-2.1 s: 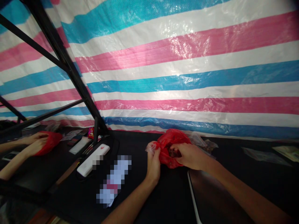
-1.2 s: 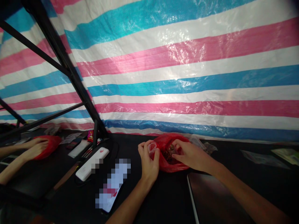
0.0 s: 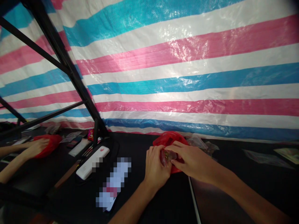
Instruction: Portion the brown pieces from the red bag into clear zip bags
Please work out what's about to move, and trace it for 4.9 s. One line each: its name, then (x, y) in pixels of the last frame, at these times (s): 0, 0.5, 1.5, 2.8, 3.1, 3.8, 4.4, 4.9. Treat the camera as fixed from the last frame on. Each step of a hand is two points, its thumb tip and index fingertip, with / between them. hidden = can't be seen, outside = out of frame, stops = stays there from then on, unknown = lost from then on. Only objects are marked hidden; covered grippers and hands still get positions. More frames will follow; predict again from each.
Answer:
clear zip bag: (164, 158) (163, 157) (163, 158) (154, 155) (154, 154) (155, 152) (155, 154) (156, 157)
small clear scoop cup: (171, 155) (169, 154) (169, 154) (176, 152) (176, 153) stops
left hand: (167, 161)/(166, 148) (165, 158)/(165, 150) (169, 156)/(167, 153) (158, 154)/(155, 151) unknown
right hand: (175, 159)/(166, 155) (173, 158)/(166, 154) (166, 159)/(162, 153) (180, 153)/(178, 150) (179, 155)/(178, 153) (178, 158)/(172, 154) (176, 159)/(173, 155) (176, 159)/(172, 155)

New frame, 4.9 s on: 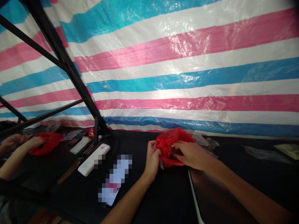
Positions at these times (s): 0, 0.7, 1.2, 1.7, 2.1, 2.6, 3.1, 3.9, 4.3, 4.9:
clear zip bag: (157, 154) (150, 145) (159, 150) (162, 152) (162, 152) (152, 151) (162, 156) (154, 152) (155, 155) (161, 153)
small clear scoop cup: (175, 151) (172, 144) (167, 146) (165, 149) (164, 147) (175, 145) (177, 152) (173, 154) (172, 154) (171, 148)
left hand: (161, 153)/(158, 145) (158, 141)/(152, 138) (167, 150)/(162, 143) (171, 153)/(162, 141) (170, 152)/(163, 141) (155, 146)/(149, 140) (168, 159)/(160, 145) (160, 153)/(155, 145) (159, 153)/(157, 147) (167, 153)/(161, 145)
right hand: (177, 155)/(172, 152) (176, 147)/(172, 142) (171, 151)/(163, 144) (171, 152)/(158, 148) (173, 150)/(159, 146) (179, 146)/(172, 144) (182, 155)/(175, 152) (174, 157)/(172, 153) (174, 158)/(170, 155) (176, 150)/(174, 151)

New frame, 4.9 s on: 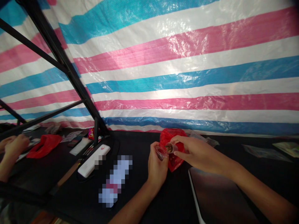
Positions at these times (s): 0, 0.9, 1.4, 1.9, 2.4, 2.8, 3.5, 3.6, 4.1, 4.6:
red plastic bag: (173, 147) (173, 147) (167, 147) (174, 154) (174, 157) (172, 152) stops
clear zip bag: (161, 153) (163, 156) (151, 153) (159, 155) (161, 157) (160, 157) (160, 160) (160, 160) (162, 163) (155, 151)
small clear scoop cup: (171, 147) (170, 145) (178, 149) (179, 156) (180, 157) (179, 157) (177, 156) (177, 156) (176, 150) (175, 144)
left hand: (167, 152)/(161, 145) (170, 153)/(164, 147) (153, 146)/(147, 145) (164, 150)/(157, 142) (168, 158)/(160, 145) (164, 150)/(157, 142) (164, 155)/(157, 144) (164, 156)/(158, 145) (163, 154)/(158, 146) (163, 147)/(155, 140)
right hand: (176, 150)/(174, 151) (173, 146)/(168, 144) (180, 151)/(177, 149) (185, 159)/(177, 155) (187, 160)/(178, 158) (184, 161)/(178, 157) (182, 162)/(177, 157) (181, 161)/(177, 157) (179, 161)/(176, 158) (178, 146)/(174, 142)

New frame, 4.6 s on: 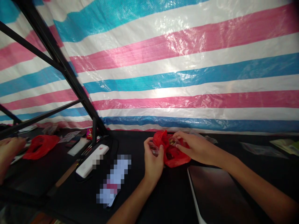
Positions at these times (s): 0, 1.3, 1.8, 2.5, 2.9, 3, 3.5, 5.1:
red plastic bag: (171, 149) (171, 149) (171, 149) (171, 149) (171, 149) (171, 149) (177, 154) (174, 144)
clear zip bag: (154, 149) (158, 152) (155, 154) (161, 147) (162, 150) (164, 150) (167, 155) (170, 158)
small clear scoop cup: (174, 142) (173, 139) (163, 152) (171, 155) (174, 154) (177, 153) (188, 159) (190, 122)
left hand: (162, 145)/(154, 139) (164, 148)/(156, 139) (160, 150)/(153, 141) (162, 151)/(164, 148) (162, 155)/(164, 153) (164, 156)/(165, 154) (168, 163)/(169, 154) (172, 158)/(173, 159)
right hand: (177, 144)/(173, 141) (176, 143)/(171, 137) (168, 160)/(162, 156) (174, 144)/(170, 143) (179, 157)/(172, 153) (183, 154)/(175, 151) (193, 159)/(185, 160) (194, 128)/(188, 117)

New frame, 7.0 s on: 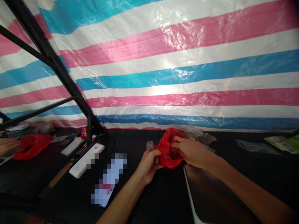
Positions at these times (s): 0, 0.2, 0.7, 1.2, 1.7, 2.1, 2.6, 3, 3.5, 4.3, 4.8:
red plastic bag: (171, 148) (170, 148) (165, 147) stops
clear zip bag: (152, 152) (152, 153) (146, 147) (153, 147) (160, 153) (160, 151) (155, 149) (161, 151) (209, 191) stops
small clear scoop cup: (175, 150) (174, 150) (172, 150) (173, 142) (163, 149) (169, 136) (171, 144) hidden hidden (162, 137) (162, 137)
left hand: (162, 153)/(160, 151) (161, 152)/(162, 149) (157, 148)/(154, 145) (157, 147)/(156, 145) (164, 154)/(164, 149) (163, 151)/(162, 150) (159, 147)/(156, 145) (171, 156)/(162, 141) (173, 160)/(177, 157) (158, 150)/(161, 150) (157, 149)/(162, 149)
right hand: (180, 150)/(170, 149) (179, 152)/(172, 153) (176, 157)/(170, 153) (178, 146)/(169, 142) (174, 149)/(157, 145) (175, 140)/(165, 133) (171, 146)/(168, 145) (168, 151)/(168, 153) (214, 174)/(217, 182) (244, 167)/(232, 163) (238, 167)/(229, 164)

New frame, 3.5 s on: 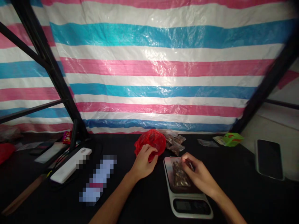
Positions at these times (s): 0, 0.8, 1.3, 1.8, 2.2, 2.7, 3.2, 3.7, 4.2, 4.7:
clear zip bag: (180, 174) (180, 173) (180, 173) (180, 173) (180, 173) (180, 173) (171, 162) (146, 144) (143, 148) (143, 148)
left hand: (156, 155)/(159, 152) (144, 149)/(147, 149) (144, 148)/(147, 148) (144, 148)/(147, 148) (144, 148)/(147, 147) (144, 147)/(147, 147) (165, 161)/(166, 153) (145, 148)/(146, 143) (143, 149)/(143, 148) (145, 148)/(143, 149)
right hand: (183, 160)/(184, 166) (199, 154)/(194, 153) (196, 154)/(192, 154) (196, 155)/(192, 155) (196, 155)/(192, 155) (193, 155)/(189, 155) (178, 158)/(177, 158) (176, 161)/(172, 154) (179, 162)/(174, 161) (179, 163)/(175, 165)

